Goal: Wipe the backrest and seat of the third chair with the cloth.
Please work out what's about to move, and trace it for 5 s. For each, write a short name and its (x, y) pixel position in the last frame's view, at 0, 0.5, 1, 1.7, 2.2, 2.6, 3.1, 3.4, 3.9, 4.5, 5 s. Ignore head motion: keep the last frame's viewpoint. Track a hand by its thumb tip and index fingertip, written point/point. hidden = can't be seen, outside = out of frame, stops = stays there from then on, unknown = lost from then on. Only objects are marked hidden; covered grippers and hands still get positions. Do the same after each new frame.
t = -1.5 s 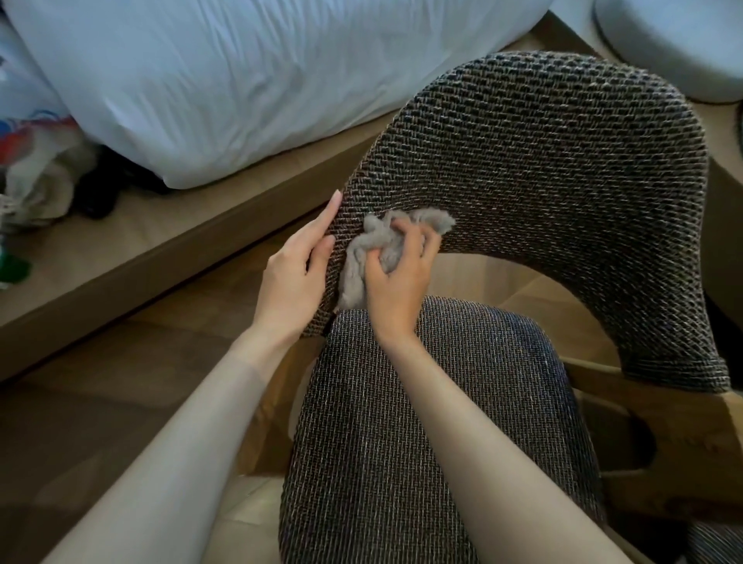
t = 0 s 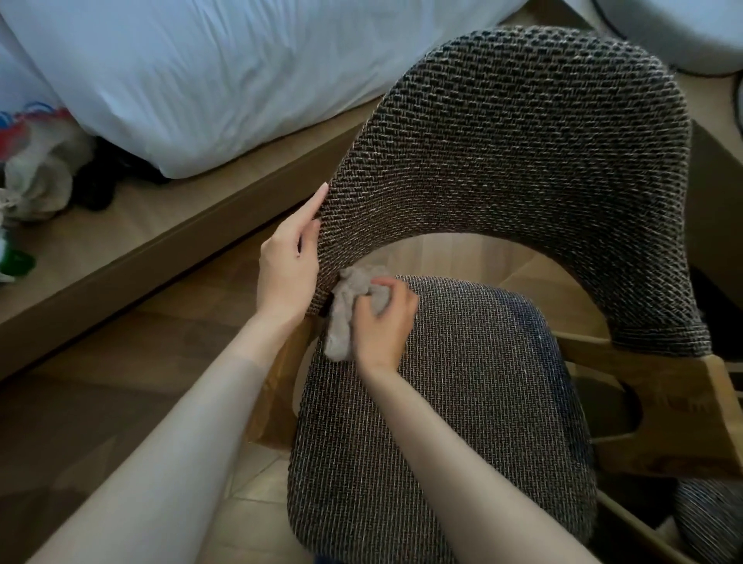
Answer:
gray fluffy cloth: (352, 302) (567, 79) (480, 234) (507, 232) (576, 182) (621, 209) (593, 265) (618, 281) (610, 260) (302, 285) (343, 214)
left hand: (316, 222)/(324, 183) (450, 83)/(441, 23) (457, 116)/(465, 32) (482, 113)/(552, 25) (508, 125)/(609, 52) (512, 133)/(620, 61) (539, 143)/(637, 73) (540, 153)/(638, 71) (459, 201)/(478, 101) (299, 341)/(284, 317) (296, 288)/(278, 261)
right hand: (361, 294)/(369, 280) (572, 82)/(598, 60) (488, 235)/(502, 219) (495, 233)/(507, 223) (557, 188)/(581, 171) (608, 214)/(639, 197) (568, 279)/(580, 265) (589, 306)/(611, 290) (597, 286)/(613, 236) (299, 288)/(263, 266) (342, 210)/(301, 195)

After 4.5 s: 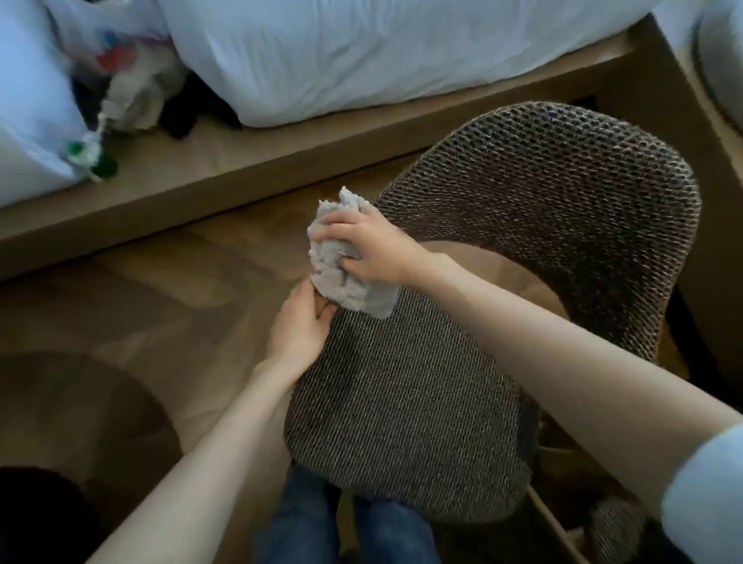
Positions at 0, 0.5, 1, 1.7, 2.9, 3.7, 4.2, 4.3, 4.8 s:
gray fluffy cloth: (346, 262) (394, 217) (542, 143) (665, 241) (640, 393) (638, 416) (624, 449) (623, 458) (621, 482)
left hand: (332, 303)/(325, 281) (342, 265)/(333, 238) (469, 182)/(468, 135) (629, 221)/(692, 165) (635, 280)/(689, 267) (634, 283)/(685, 270) (629, 282)/(686, 269) (626, 281)/(686, 269) (629, 291)/(688, 271)
right hand: (344, 264)/(320, 238) (395, 214)/(365, 193) (566, 152)/(552, 115) (670, 252)/(693, 221) (633, 401)/(692, 366) (665, 418)/(686, 396) (624, 444)/(669, 429) (622, 454)/(667, 440) (617, 479)/(668, 458)

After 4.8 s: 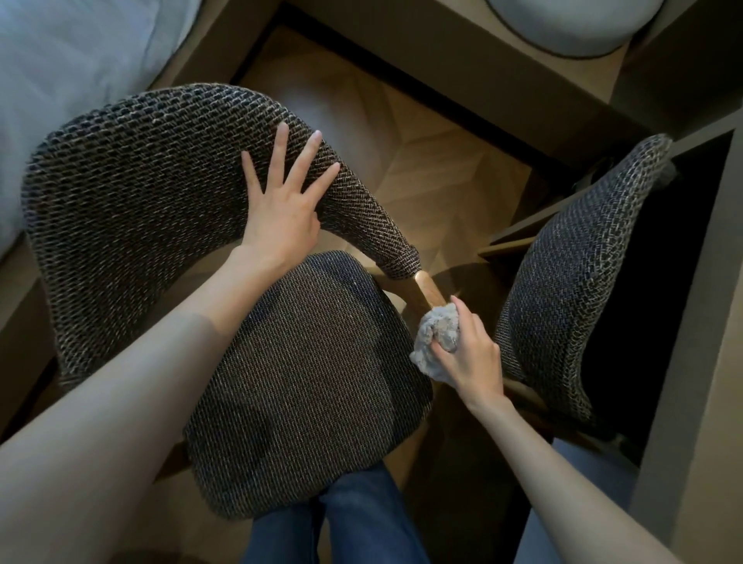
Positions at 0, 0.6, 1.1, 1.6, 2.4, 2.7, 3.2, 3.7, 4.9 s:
gray fluffy cloth: (435, 341) (245, 372) (31, 388) (59, 404) (66, 417) (68, 485) outside outside (63, 238)
woven fabric chair with wooden arms: (279, 308) (279, 308) (279, 308) (279, 308) (279, 308) (279, 308) (279, 308) (279, 308) (237, 317)
left hand: (311, 209)/(334, 160) (104, 366)/(110, 325) outside (40, 459)/(55, 407) (64, 463)/(66, 411) (63, 532)/(76, 478) outside outside (48, 43)/(139, 58)
right hand: (432, 341)/(454, 296) (242, 353)/(263, 290) (16, 373)/(87, 317) (38, 435)/(83, 378) (58, 441)/(82, 396) (60, 508)/(80, 463) outside outside (45, 217)/(121, 228)

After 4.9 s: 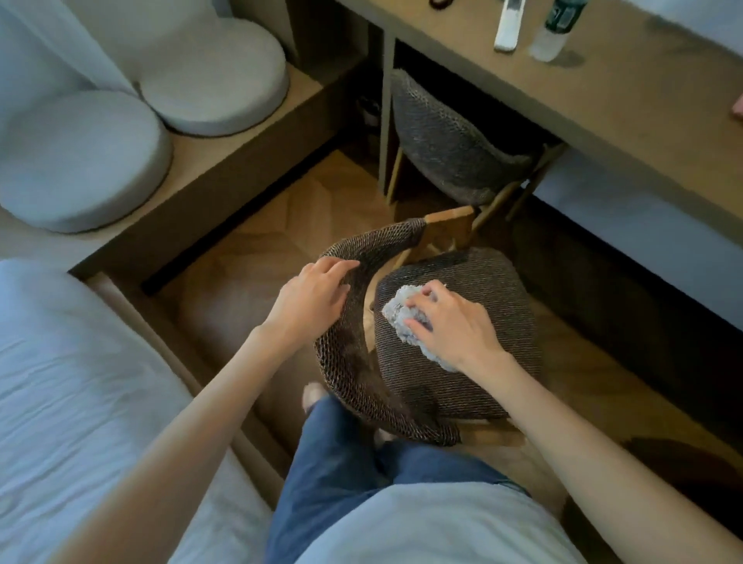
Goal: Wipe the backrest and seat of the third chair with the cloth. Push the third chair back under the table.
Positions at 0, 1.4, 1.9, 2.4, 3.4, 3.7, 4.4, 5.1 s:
gray fluffy cloth: (412, 320) (377, 362) (501, 391) (646, 382) outside (737, 235) (535, 311) (256, 176)
woven fabric chair with wooden arms: (424, 331) (430, 342) (499, 335) (554, 313) (590, 266) (601, 250) stops
left hand: (348, 282)/(357, 255) (322, 301)/(354, 302) (423, 325)/(457, 321) (522, 326)/(568, 320) (617, 238)/(662, 222) (661, 230)/(683, 201) (525, 280)/(525, 275) (265, 143)/(265, 143)
right hand: (406, 317)/(410, 300) (307, 379)/(341, 361) (453, 390)/(479, 367) (590, 385)/(608, 361) (702, 283)/(711, 251) (720, 263)/(736, 226) (551, 308)/(553, 290) (297, 162)/(289, 139)

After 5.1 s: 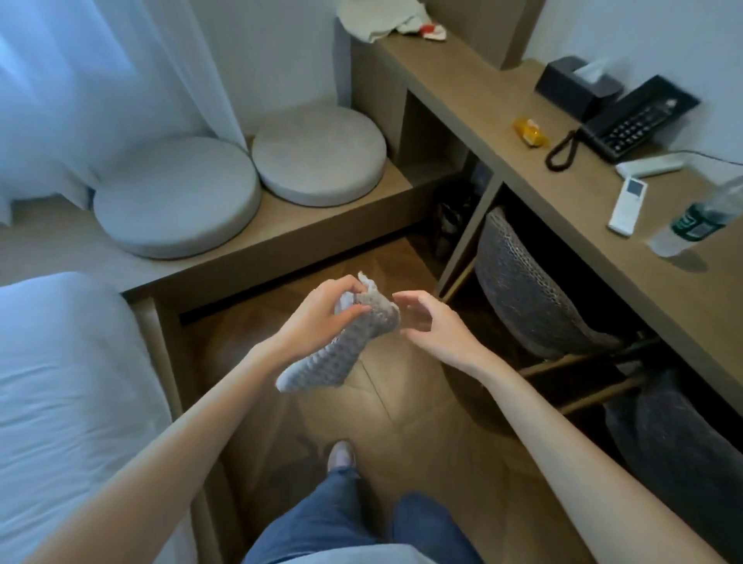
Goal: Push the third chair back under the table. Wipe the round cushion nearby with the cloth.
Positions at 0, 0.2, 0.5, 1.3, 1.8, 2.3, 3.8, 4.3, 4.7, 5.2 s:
gray fluffy cloth: (346, 334) (333, 264) (356, 200) (348, 102) (340, 91) (322, 58) (327, 148) (307, 147) (306, 149) (315, 121)
left hand: (367, 304)/(367, 301) (355, 240)/(358, 233) (348, 167)/(349, 164) (334, 108)/(325, 83) (315, 83)/(313, 78) (292, 54)/(292, 52) (299, 153)/(295, 159) (281, 157)/(282, 156) (283, 144)/(284, 142) (293, 126)/(293, 123)
right hand: (392, 327)/(391, 298) (364, 268)/(366, 238) (371, 198)/(371, 198) (351, 91)/(343, 94) (359, 96)/(356, 98) (353, 61)/(346, 60) (348, 137)/(352, 138) (299, 157)/(300, 145) (311, 151)/(306, 146) (314, 112)/(313, 117)

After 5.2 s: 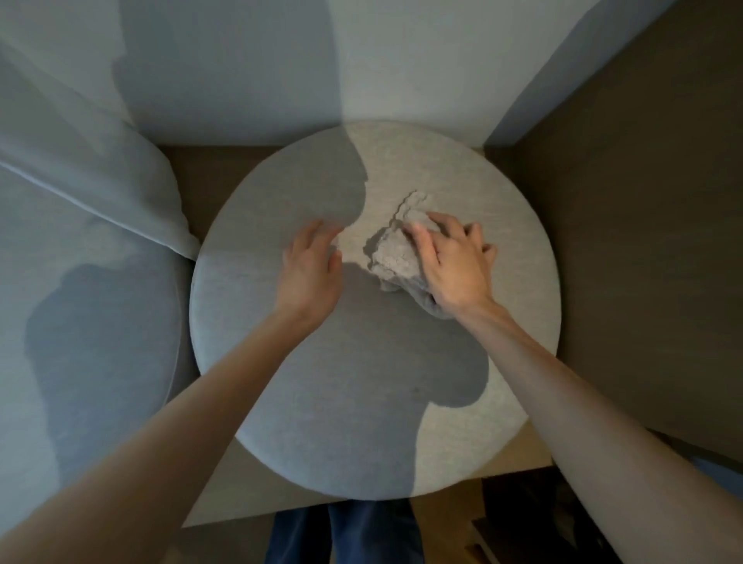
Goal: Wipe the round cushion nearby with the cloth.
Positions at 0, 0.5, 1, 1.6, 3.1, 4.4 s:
gray fluffy cloth: (404, 250) (412, 238) (429, 150) (369, 134) (414, 165) (500, 198)
left hand: (333, 251)/(338, 222) (336, 257)/(345, 221) (374, 266)/(368, 218) (368, 273)/(358, 219) stops
right hand: (415, 229)/(407, 219) (407, 260)/(418, 227) (422, 173)/(425, 137) (361, 157)/(362, 118) (408, 190)/(406, 157) (492, 209)/(508, 179)

